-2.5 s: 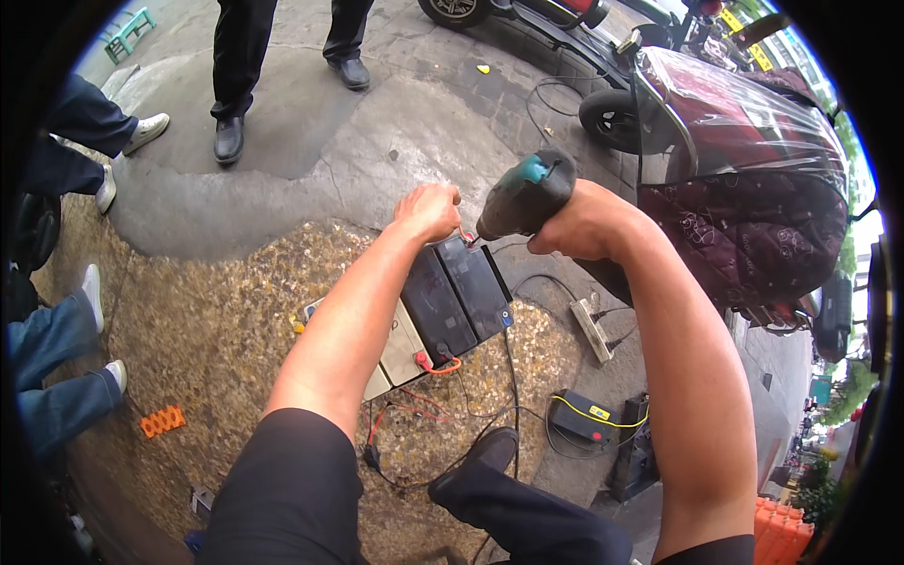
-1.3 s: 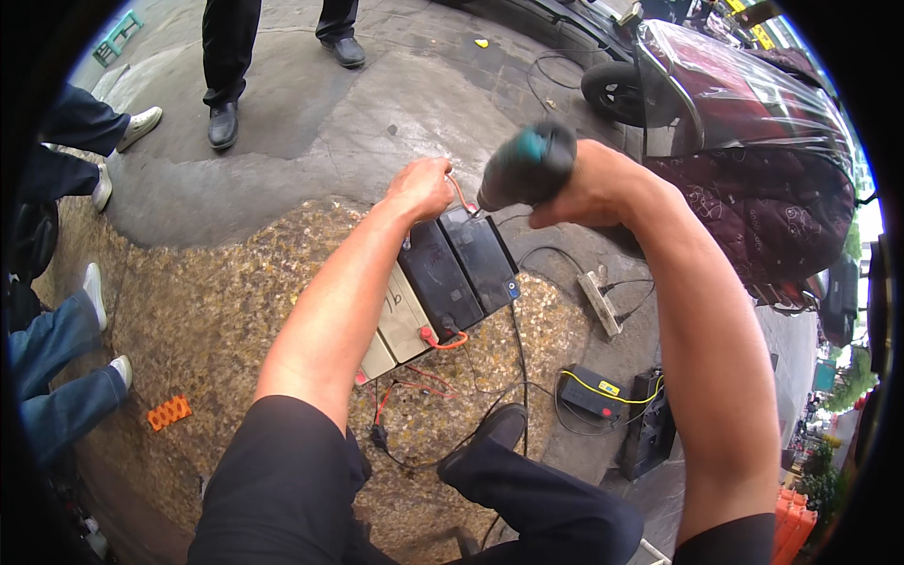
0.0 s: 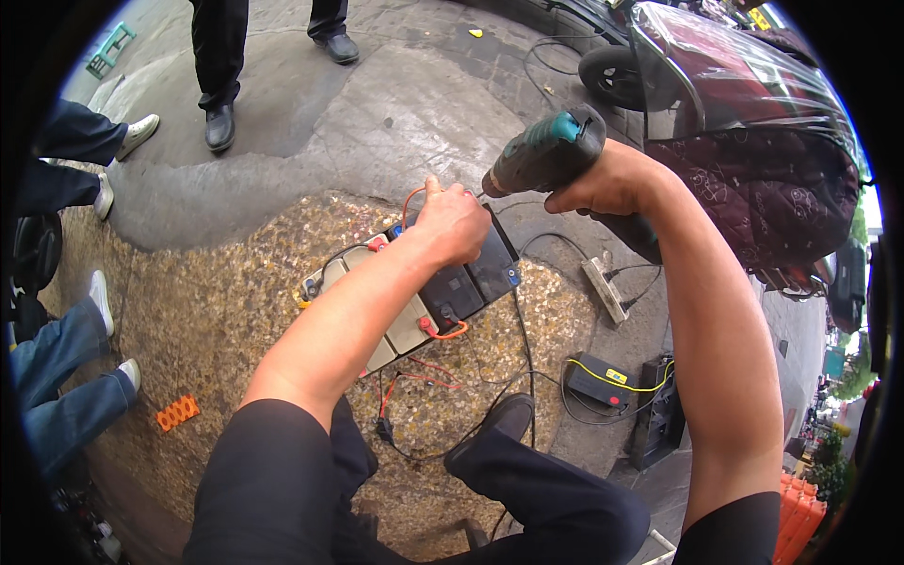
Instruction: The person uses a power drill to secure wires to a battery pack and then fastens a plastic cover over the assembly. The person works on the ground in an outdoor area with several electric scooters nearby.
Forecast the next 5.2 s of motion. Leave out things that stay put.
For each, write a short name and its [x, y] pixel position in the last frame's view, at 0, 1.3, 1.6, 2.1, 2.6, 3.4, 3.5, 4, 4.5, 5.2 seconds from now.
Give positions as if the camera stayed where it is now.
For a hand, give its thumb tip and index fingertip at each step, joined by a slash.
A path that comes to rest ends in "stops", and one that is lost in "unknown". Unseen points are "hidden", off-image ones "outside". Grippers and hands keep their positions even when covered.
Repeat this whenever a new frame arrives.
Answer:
teal and black cordless drill: [548, 153] [538, 171] [565, 155] [484, 196] [458, 205] [426, 193] [424, 194] [444, 199] [414, 187] [420, 171]
orange jumper wire: [411, 198] [418, 200] [458, 201] [428, 192] [424, 193] [435, 223] [436, 227] [443, 248] [435, 246] [454, 223]
left hand: [458, 234]/[459, 230] [476, 244]/[476, 231] [425, 190]/[429, 178] [416, 214]/[414, 205] [411, 216]/[416, 208] [418, 214]/[414, 216] [421, 213]/[411, 219] [430, 220]/[425, 234] [420, 223]/[421, 232] [406, 196]/[409, 215]
right hand: [551, 209]/[537, 177] [557, 204]/[550, 170] [565, 209]/[564, 169] [486, 242]/[504, 210] [471, 250]/[490, 220] [453, 247]/[461, 213] [451, 251]/[459, 213] [461, 256]/[461, 211] [446, 248]/[453, 212] [457, 229]/[462, 200]

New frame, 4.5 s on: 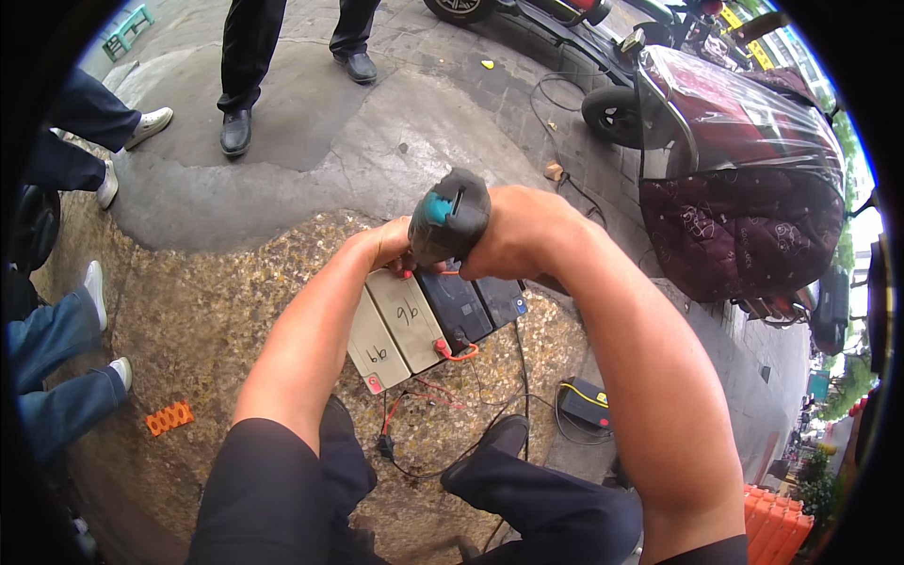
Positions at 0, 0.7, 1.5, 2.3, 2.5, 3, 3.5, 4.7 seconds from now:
teal and black cordless drill: [451, 219] [451, 201] [671, 471] [503, 518] stops
black plastic battery cover: [626, 474] [626, 474] [626, 474] [626, 474] [713, 462] [767, 535] hidden [617, 500]
orange jumper wire: [452, 273] [466, 255] stops
yellow wire: [583, 394] [583, 394] [583, 394] [583, 394] [583, 394] [624, 416] [644, 508] [469, 451]
left hand: [439, 250]/[438, 259] [427, 224]/[427, 242] [433, 432]/[419, 415] [445, 441]/[435, 430] [443, 447]/[433, 436] [483, 444]/[477, 432] [511, 444]/[512, 433] [478, 417]/[475, 402]
right hand: [477, 277]/[481, 244] [485, 260]/[487, 234] [650, 487]/[661, 472] [593, 489]/[611, 484] [608, 479]/[619, 476] [677, 502]/[686, 497] outside/[699, 564] [663, 504]/[676, 500]

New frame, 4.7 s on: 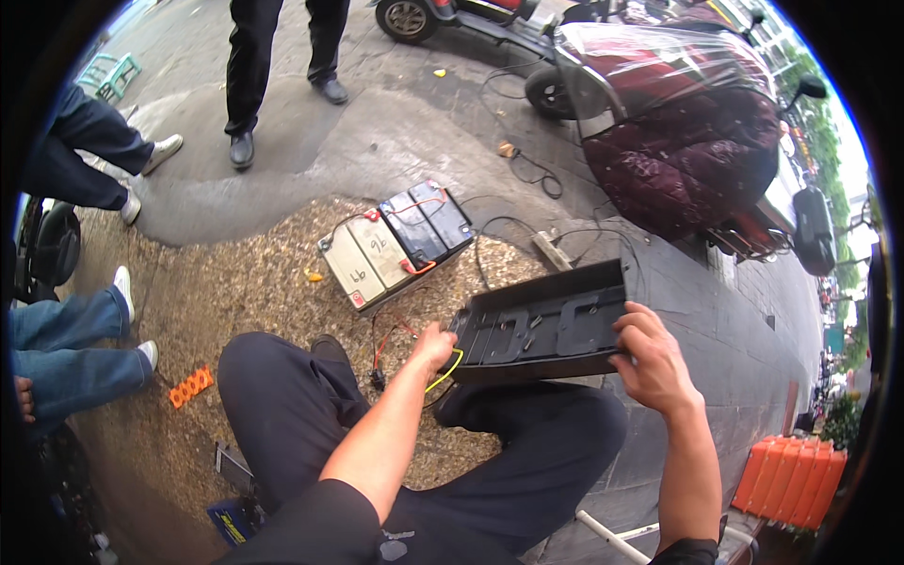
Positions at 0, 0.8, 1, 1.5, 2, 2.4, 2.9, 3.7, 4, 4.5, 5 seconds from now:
black plastic battery cover: [544, 326] [490, 336] [517, 302] [584, 293] [563, 284] [546, 297] [539, 315] stops
yellow wire: [449, 370] [424, 389] [441, 373] [467, 333] [437, 279] [436, 288] [440, 325] [483, 363] [448, 372] [439, 341] [437, 338]
left hand: [453, 338]/[451, 330] [443, 381]/[443, 388] [441, 343]/[445, 352] [429, 332]/[437, 361] [398, 336]/[404, 340] [388, 325]/[387, 321] [380, 331]/[379, 332] [414, 350]/[407, 350] [407, 352]/[406, 355] [401, 312]/[397, 311] [410, 307]/[406, 306]
right hand: [618, 359]/[625, 347] [524, 279]/[529, 267] [590, 310]/[594, 294] [670, 331]/[681, 326] [626, 304]/[635, 299] [587, 336]/[596, 334] [569, 378]/[575, 373] [484, 362]/[482, 349] [463, 363]/[464, 356] [456, 343]/[457, 340] [452, 338]/[449, 337]

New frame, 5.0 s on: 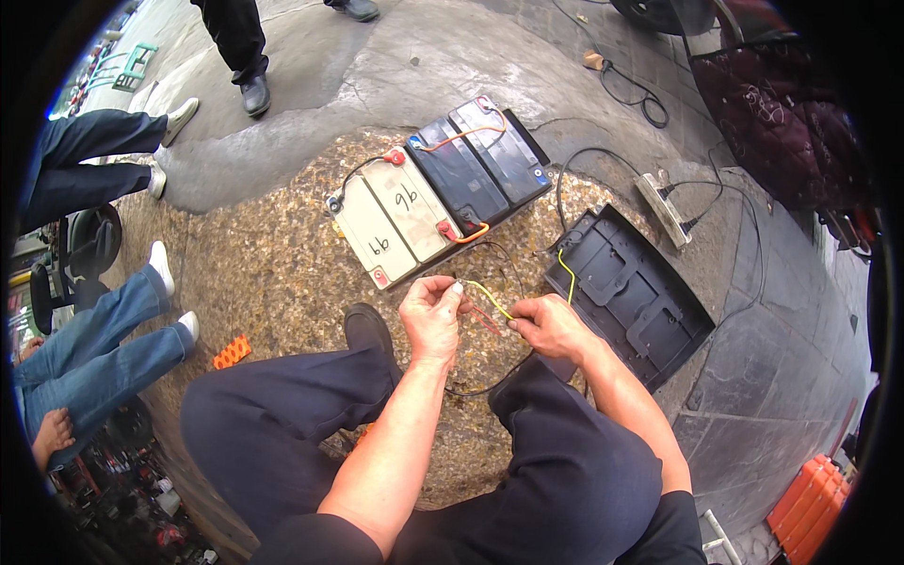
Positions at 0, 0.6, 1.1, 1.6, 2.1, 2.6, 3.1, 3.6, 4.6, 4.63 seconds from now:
teal and black cordless drill: hidden hidden hidden hidden hidden [710, 476] [479, 330] [411, 323] [350, 292] [348, 294]
yellow wire: [500, 309] [499, 325] [518, 296] [487, 272] [490, 283] [497, 287] [472, 281] stops
left hand: [456, 283]/[452, 280] [470, 282]/[466, 277] [426, 263]/[420, 262] [377, 268]/[361, 261] [382, 280]/[372, 279] [412, 280]/[403, 277] [418, 271]/[414, 272] stops
right hand: [514, 325]/[512, 320] [510, 339]/[508, 332] [572, 427]/[577, 431] [553, 460]/[566, 458] [570, 471]/[581, 463] [670, 494]/[685, 478] [527, 370]/[527, 314] [458, 353]/[461, 321] [425, 329]/[419, 272] [423, 328]/[416, 270]

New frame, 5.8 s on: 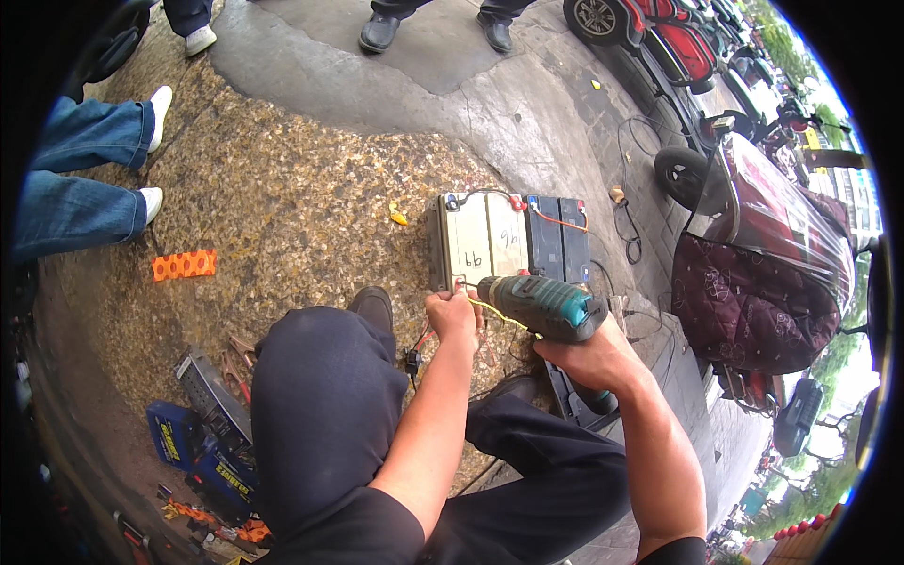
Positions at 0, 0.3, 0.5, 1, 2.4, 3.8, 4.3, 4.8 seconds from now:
teal and black cordless drill: [548, 307] [547, 297] [543, 295] [529, 290] [747, 348] [696, 363] [694, 330] [689, 322]
yellow wire: [501, 316] [503, 314] [492, 336] hidden [506, 316] stops
left hand: [460, 286]/[451, 294] [462, 287]/[464, 296] [464, 284]/[473, 291] [464, 283]/[484, 283] [548, 304]/[548, 308] [580, 297]/[576, 295] [577, 286]/[573, 287] [575, 285]/[571, 288]
right hand: [542, 345]/[539, 306] [539, 340]/[533, 300] [536, 341]/[531, 304] [536, 344]/[533, 304] [668, 380]/[680, 357] [635, 389]/[643, 374] [630, 363]/[637, 349] [625, 359]/[634, 344]

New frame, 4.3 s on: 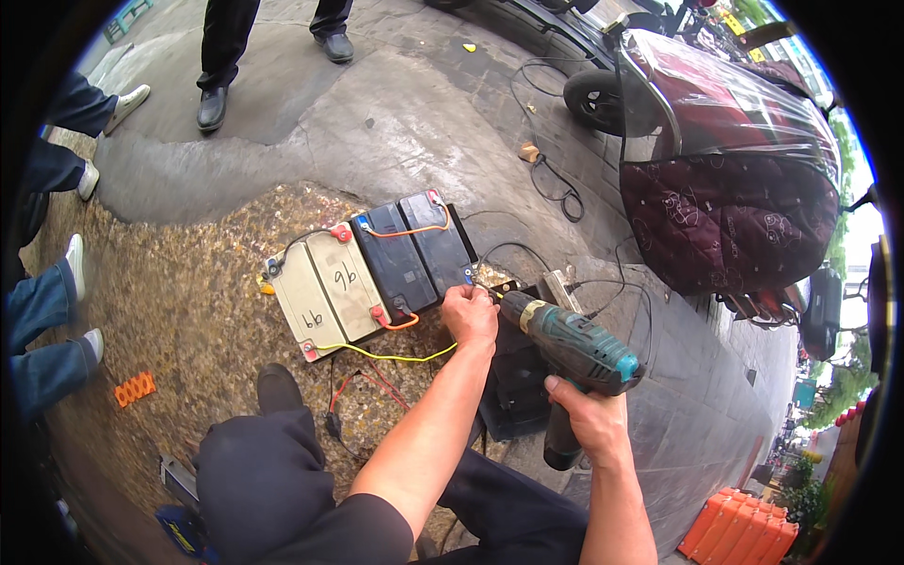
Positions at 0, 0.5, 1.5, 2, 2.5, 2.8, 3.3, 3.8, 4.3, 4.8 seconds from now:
teal and black cordless drill: [581, 346] [567, 339] [547, 255] [545, 251] [543, 246] [534, 307] [701, 383] [520, 491] [429, 520] [429, 520]
black plastic battery cover: [517, 376] [517, 376] [517, 376] [517, 376] [517, 376] [512, 370] [516, 365] [571, 376] [465, 348] [510, 349]
yellow wire: [395, 357] [395, 357] [395, 357] [395, 357] [395, 357] [395, 357] [395, 357] [422, 337] [356, 340] [378, 342]
left hand: [480, 287]/[478, 289] [479, 286]/[478, 290] [482, 287]/[476, 287] [482, 291]/[473, 290] [500, 338]/[490, 336] [465, 370]/[441, 366] [467, 383]/[464, 383] [483, 371]/[490, 371] [483, 348]/[492, 350] [504, 356]/[507, 359]
right hand: [549, 378]/[559, 354] [542, 373]/[553, 347] [558, 312]/[550, 281] [556, 305]/[548, 277] [555, 291]/[542, 268] [566, 304]/[560, 285] [672, 403]/[674, 395] [537, 516]/[525, 515] [561, 374]/[550, 359] [531, 280]/[499, 273]

